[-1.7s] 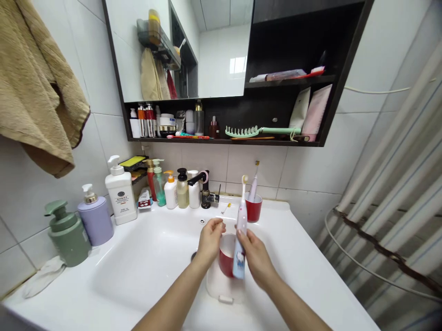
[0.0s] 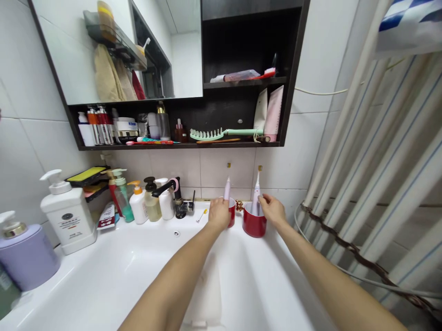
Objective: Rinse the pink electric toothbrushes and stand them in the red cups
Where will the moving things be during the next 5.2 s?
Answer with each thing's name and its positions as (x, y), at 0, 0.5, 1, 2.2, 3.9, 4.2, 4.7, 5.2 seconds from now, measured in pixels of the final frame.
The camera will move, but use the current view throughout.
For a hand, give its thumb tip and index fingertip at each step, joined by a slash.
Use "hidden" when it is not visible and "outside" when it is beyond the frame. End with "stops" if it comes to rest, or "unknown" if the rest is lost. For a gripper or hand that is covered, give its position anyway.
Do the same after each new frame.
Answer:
plain pink electric toothbrush: (227, 191) (215, 235) (217, 236) (192, 280) (217, 258) (216, 261) (193, 292) (197, 288)
red cup with gold ornament: (229, 213) (212, 268) (203, 282) (202, 273) stops
white toothbrush head: (229, 170) (220, 203) (241, 190) (177, 232) (219, 215) stops
white toothbrush head: (202, 215) (202, 215) (202, 215) (202, 215) hidden (204, 216) (184, 229) (186, 227)
left hand: (231, 213)/(234, 209) (208, 270)/(213, 269) (196, 271)/(202, 263) (183, 239)/(185, 245) (217, 217)/(215, 216) (202, 222)/(204, 221) (186, 238)/(185, 239) (190, 239)/(190, 238)
right hand: (258, 199)/(258, 196) (210, 233)/(210, 233) (214, 230)/(213, 229) (183, 286)/(184, 295) (213, 258)/(211, 266) (211, 262)/(208, 265) (187, 290)/(188, 301) (189, 285)/(192, 296)

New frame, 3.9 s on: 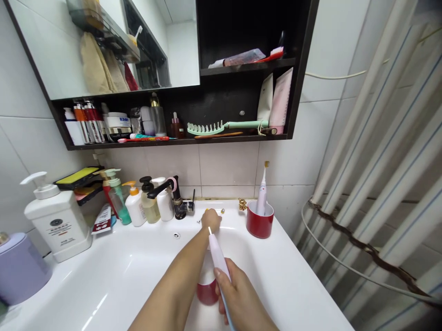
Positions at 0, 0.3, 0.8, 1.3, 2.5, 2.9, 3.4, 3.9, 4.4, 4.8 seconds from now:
plain pink electric toothbrush: (220, 265) (219, 268) (196, 304) (201, 299) (206, 313) (207, 313) (218, 239) (208, 248) (222, 196) (233, 190)
red cup with gold ornament: (208, 283) (208, 283) (208, 283) (208, 283) (208, 283) (208, 283) (208, 283) (208, 286) (230, 221) (234, 212)
white toothbrush head: hidden (204, 215) (183, 232) (185, 231) (192, 229) (191, 228) (231, 182) (211, 210) (220, 170) (235, 167)
left hand: (218, 216)/(216, 215) (203, 222)/(205, 221) (185, 244)/(184, 246) (189, 245)/(189, 244) (196, 247)/(197, 251) (195, 245)/(197, 250) (191, 257)/(194, 252) (199, 290)/(206, 286) (226, 225)/(228, 223) (230, 213)/(234, 212)
right hand: (216, 267)/(213, 275) (214, 271)/(211, 274) (187, 307)/(188, 319) (189, 301)/(192, 312) (192, 298)/(192, 307) (191, 296)/(194, 309) (210, 236)/(208, 232) (202, 249)/(201, 253) (234, 229)/(237, 216) (236, 220)/(239, 210)

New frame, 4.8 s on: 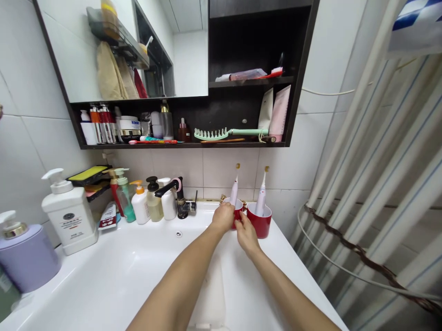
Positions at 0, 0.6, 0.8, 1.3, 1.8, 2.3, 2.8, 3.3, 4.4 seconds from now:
pink electric toothbrush with cartoon print: (261, 200) (261, 200) (261, 200) (261, 200) (263, 216) (211, 248) (205, 235) (222, 288) (208, 298)
red cup with gold ornament: (259, 221) (259, 221) (257, 222) (254, 225) (259, 247) (206, 273) (213, 266) (218, 268) (218, 268)
white toothbrush head: (265, 175) (265, 175) (265, 175) (265, 175) (264, 182) (212, 213) (179, 194) (202, 223) (188, 231)
left hand: (232, 214)/(235, 213) (228, 218)/(207, 176) (224, 229)/(214, 190) (191, 241)/(199, 279) (205, 251)/(205, 259) (222, 245)/(215, 237) (204, 225)/(201, 223) (211, 244)/(211, 242) (194, 241)/(196, 243)
right hand: (238, 220)/(240, 211) (239, 210)/(252, 175) (235, 216)/(243, 185) (251, 210)/(254, 216) (255, 246)/(258, 246) (204, 287)/(208, 278) (218, 292)/(221, 276) (216, 287)/(213, 285) (199, 285)/(199, 299)

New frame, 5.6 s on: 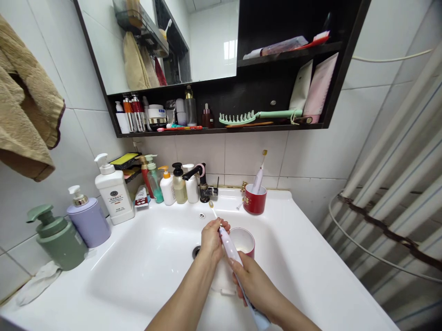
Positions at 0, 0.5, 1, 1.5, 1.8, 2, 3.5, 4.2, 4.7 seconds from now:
pink electric toothbrush with cartoon print: (238, 268) (244, 263) (243, 244) (249, 249) (237, 266) (235, 267) (241, 268) (240, 270) (239, 271)
white toothbrush head: (213, 211) (213, 205) (224, 200) stops
white toothbrush head: (240, 204) (240, 204) (240, 204) (227, 202) (213, 207) (214, 208) (224, 208) stops
left hand: (222, 219)/(222, 221) (218, 212)/(217, 216) (230, 204)/(228, 203) (230, 209)/(230, 210) (220, 217)/(219, 219) (222, 217)/(219, 220) (228, 219)/(232, 224) stops
right hand: (230, 256)/(231, 266) (236, 255)/(238, 268) (239, 253)/(236, 263) (241, 254)/(238, 260) (232, 264)/(232, 273) (231, 262)/(229, 268) (234, 257)/(233, 267) (233, 256)/(233, 267) (233, 255)/(230, 265)

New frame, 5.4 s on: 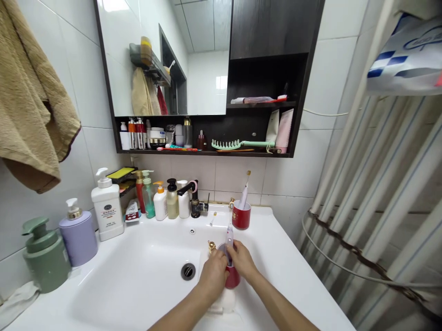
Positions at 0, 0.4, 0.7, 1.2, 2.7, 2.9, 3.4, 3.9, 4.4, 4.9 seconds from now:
pink electric toothbrush with cartoon print: (229, 246) (258, 225) (273, 208) (267, 202) stops
plain pink electric toothbrush: (244, 197) (244, 197) (244, 197) (244, 197) (229, 236) (225, 235) (225, 275) (221, 273) (221, 275) (224, 263)
red cup with gold ornament: (231, 272) (261, 257) (274, 235) (267, 222) stops
red cup with gold ornament: (241, 215) (241, 215) (241, 215) (241, 215) (220, 268) (221, 266) (222, 253) stops
white toothbrush head: (230, 213) (261, 195) (274, 184) (270, 180) stops
white toothbrush head: (248, 177) (248, 177) (248, 177) (248, 177) (236, 212) (229, 206) (207, 219) (205, 223) (202, 224) (221, 214)
left hand: (225, 273)/(232, 269) (259, 256)/(263, 250) (273, 231)/(276, 228) (234, 217)/(236, 214) (229, 238)/(228, 229) (224, 231)/(225, 226) (214, 231)/(216, 232) (211, 232)/(212, 233) (206, 231)/(207, 231) (219, 222)/(218, 220)
right hand: (228, 243)/(226, 245) (257, 225)/(253, 228) (270, 211)/(269, 210) (271, 202)/(271, 201) (223, 263)/(219, 259) (222, 260)/(220, 255) (222, 264)/(216, 270) (216, 266)/(215, 274) (216, 271)/(215, 281) (223, 262)/(218, 265)

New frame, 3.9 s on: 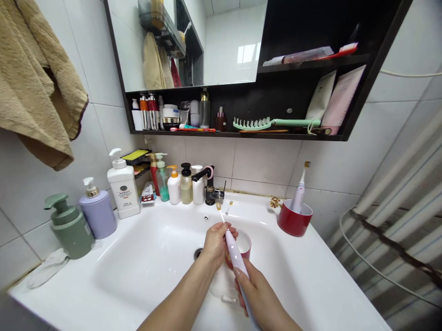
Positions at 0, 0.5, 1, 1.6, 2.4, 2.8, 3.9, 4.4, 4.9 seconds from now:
plain pink electric toothbrush: (238, 268) (238, 270) (244, 258) (247, 259) (241, 271) (241, 275) (243, 275) (244, 236) (239, 228)
red cup with gold ornament: (242, 247) (242, 247) (242, 247) (242, 247) (242, 247) (242, 247) (242, 247) (242, 247) (240, 261)
white toothbrush head: (229, 206) (229, 206) (229, 206) (227, 205) (219, 211) (222, 212) (228, 214) (253, 184) (239, 197)
white toothbrush head: (221, 213) (218, 214) (239, 204) (235, 207) stops
left hand: (228, 224)/(229, 226) (222, 222)/(224, 223) (236, 212)/(235, 210) (229, 212)/(229, 214) (225, 214)/(223, 220) (229, 216)/(226, 222) (235, 222)/(236, 227) (230, 221)/(231, 221) (236, 259)/(240, 258)
right hand: (234, 264)/(233, 272) (234, 269)/(233, 279) (244, 261)/(235, 262) (245, 260)/(238, 259) (238, 265)/(235, 274) (237, 267)/(234, 275) (240, 260)/(235, 269) (243, 230)/(237, 231) (238, 231)/(236, 231)

